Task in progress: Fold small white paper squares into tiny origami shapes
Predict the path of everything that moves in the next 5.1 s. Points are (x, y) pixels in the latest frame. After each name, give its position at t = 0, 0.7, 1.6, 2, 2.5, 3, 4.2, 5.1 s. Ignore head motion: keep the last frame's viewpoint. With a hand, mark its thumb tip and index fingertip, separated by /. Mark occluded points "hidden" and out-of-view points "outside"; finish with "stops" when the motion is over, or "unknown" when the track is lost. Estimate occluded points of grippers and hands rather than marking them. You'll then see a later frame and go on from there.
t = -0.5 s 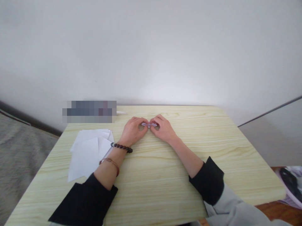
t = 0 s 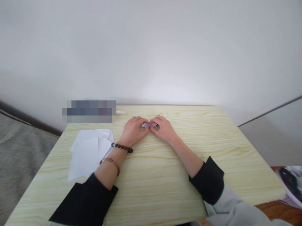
tiny folded white origami piece: (149, 125) (150, 126) (149, 126) (149, 125) (149, 120) (149, 119) (156, 117) (206, 112)
left hand: (148, 127)/(149, 125) (147, 128)/(149, 126) (147, 127)/(148, 126) (147, 127)/(147, 126) (145, 122)/(146, 117) (142, 122)/(144, 120) (146, 123)/(146, 119) (150, 128)/(150, 119)
right hand: (151, 126)/(149, 126) (150, 128)/(150, 128) (150, 127)/(149, 127) (151, 127)/(149, 126) (154, 120)/(152, 120) (156, 118)/(153, 118) (163, 116)/(161, 116) (213, 113)/(212, 112)

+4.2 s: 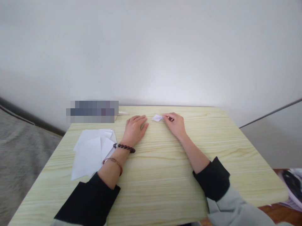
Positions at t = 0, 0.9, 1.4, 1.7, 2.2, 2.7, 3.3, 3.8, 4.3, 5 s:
tiny folded white origami piece: (157, 118) (207, 113) stops
small white paper square: (107, 148) (107, 148) (107, 148) (107, 148) (107, 148) (107, 148) (99, 154) (129, 137) (147, 130) (150, 131)
left hand: (147, 123)/(148, 119) (152, 128)/(152, 120) (152, 128)/(151, 120) (150, 126)/(150, 121) (122, 135)/(125, 134) (114, 150)/(109, 138) (109, 134)/(106, 138) (127, 124)/(126, 124) (145, 124)/(140, 121) (146, 122)/(143, 121)
right hand: (164, 117)/(162, 117) (214, 114)/(213, 113) (197, 114)/(197, 110) (164, 121)/(161, 119) (163, 122)/(160, 120) (163, 122)/(160, 120) (163, 122)/(160, 120) (163, 122)/(160, 120) (163, 121)/(160, 119) (161, 122)/(158, 121)

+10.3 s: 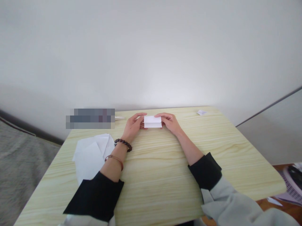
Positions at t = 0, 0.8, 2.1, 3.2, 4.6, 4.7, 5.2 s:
small white paper square: (152, 121) (151, 121) (151, 121) (151, 122) (152, 127) stops
left hand: (146, 116)/(147, 115) (148, 117)/(148, 116) (148, 117)/(148, 117) (149, 118)/(149, 119) (152, 121)/(152, 123) (152, 121)/(152, 123) (150, 119)/(150, 122)
right hand: (158, 118)/(154, 118) (154, 119)/(153, 117) stops

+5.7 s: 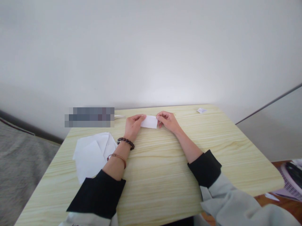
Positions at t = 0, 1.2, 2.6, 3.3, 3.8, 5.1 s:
right hand: (155, 117)/(157, 119) (153, 119)/(153, 121) (154, 117)/(154, 119) (154, 118)/(153, 118) (154, 121)/(150, 120) (155, 122)/(150, 122)

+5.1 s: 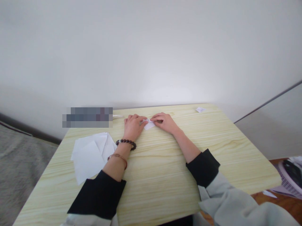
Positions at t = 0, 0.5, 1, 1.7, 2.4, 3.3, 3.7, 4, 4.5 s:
right hand: (154, 122)/(150, 122) (155, 122)/(149, 123) (156, 121)/(150, 123) (158, 121)/(154, 125) (159, 118)/(156, 124) (153, 120)/(153, 122) (152, 122)/(152, 125) (152, 122)/(152, 125) (154, 118)/(154, 121)

